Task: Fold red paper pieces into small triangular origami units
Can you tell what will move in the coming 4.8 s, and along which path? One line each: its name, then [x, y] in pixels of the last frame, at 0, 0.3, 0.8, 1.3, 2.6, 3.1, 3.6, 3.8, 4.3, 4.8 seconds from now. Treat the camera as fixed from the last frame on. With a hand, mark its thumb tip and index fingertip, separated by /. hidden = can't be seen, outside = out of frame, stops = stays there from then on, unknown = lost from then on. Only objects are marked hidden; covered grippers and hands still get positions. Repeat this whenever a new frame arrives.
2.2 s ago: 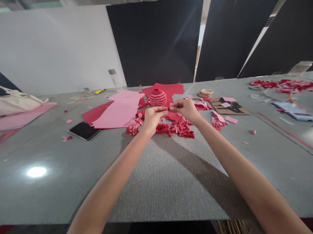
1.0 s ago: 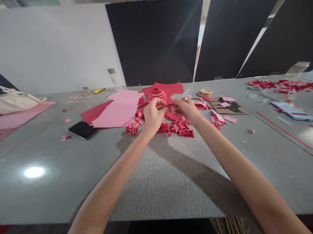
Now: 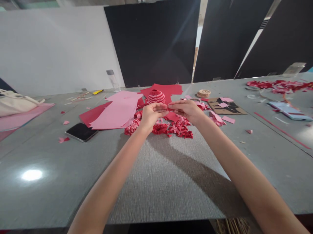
left hand: [170, 113]/[167, 108] [171, 111]/[166, 107] [171, 111]/[169, 106] [167, 108]/[170, 110] [164, 106]/[162, 105] [165, 106]/[163, 105] [163, 106]/[161, 103] [163, 107]/[160, 104] [162, 106]/[160, 104] [167, 105]/[168, 101]
right hand: [169, 106]/[170, 105] [169, 107]/[170, 105] [169, 106]/[171, 105] [169, 108]/[169, 105] [164, 112]/[165, 109] [166, 112]/[166, 108] [164, 112]/[167, 108] [166, 108]/[164, 109] [167, 107]/[164, 109] [167, 105]/[171, 105]

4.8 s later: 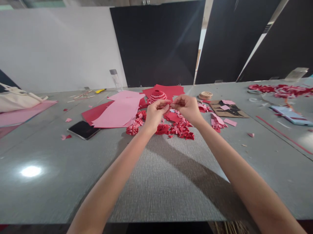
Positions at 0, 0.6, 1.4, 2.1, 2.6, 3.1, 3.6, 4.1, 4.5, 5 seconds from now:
small red paper piece: [169, 103] [168, 103] [167, 102] [165, 103] [164, 113] [163, 115] [162, 112] [162, 113] hidden hidden
small red paper piece: hidden hidden hidden hidden hidden hidden [172, 112] [173, 112] [170, 101] [166, 103]
left hand: [171, 106]/[172, 102] [168, 103]/[169, 104] [167, 102]/[166, 101] [165, 105]/[166, 106] [166, 114]/[167, 117] [161, 118]/[162, 123] [163, 115]/[162, 120] [162, 116]/[162, 121] [170, 105]/[168, 104] [167, 107]/[168, 102]
right hand: [170, 105]/[174, 105] [173, 104]/[166, 107] [165, 106]/[165, 107] [168, 107]/[167, 104] [178, 116]/[175, 117] [172, 123]/[167, 121] [176, 111]/[175, 112] [173, 114]/[173, 114] [172, 96]/[176, 103] [169, 106]/[172, 106]

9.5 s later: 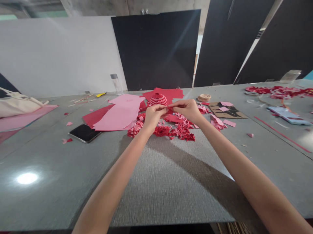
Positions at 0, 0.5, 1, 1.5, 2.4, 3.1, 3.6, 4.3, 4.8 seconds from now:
right hand: [174, 109]/[168, 107] [175, 109]/[169, 107] [171, 106]/[169, 103] [170, 108]/[170, 107] [169, 108]/[169, 106] [172, 107]/[170, 105] [173, 109]/[169, 108] [172, 107]/[179, 100] [167, 112]/[169, 113]

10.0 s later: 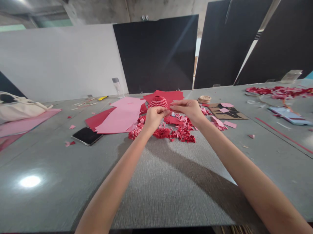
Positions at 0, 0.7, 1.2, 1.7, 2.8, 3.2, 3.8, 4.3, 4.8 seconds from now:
left hand: [172, 111]/[171, 113] [168, 111]/[170, 107] [165, 109]/[169, 112] [167, 110]/[168, 110] [168, 109]/[166, 107] [168, 110]/[166, 107] [169, 112]/[168, 109] [167, 112]/[165, 109] [169, 114]/[168, 110]
right hand: [171, 108]/[171, 105] [173, 107]/[172, 106] [171, 108]/[171, 107] [170, 110]/[171, 107] [168, 110]/[170, 109] [169, 114]/[171, 113] [169, 117]/[172, 114] [174, 113]/[168, 116] [172, 113]/[171, 115]

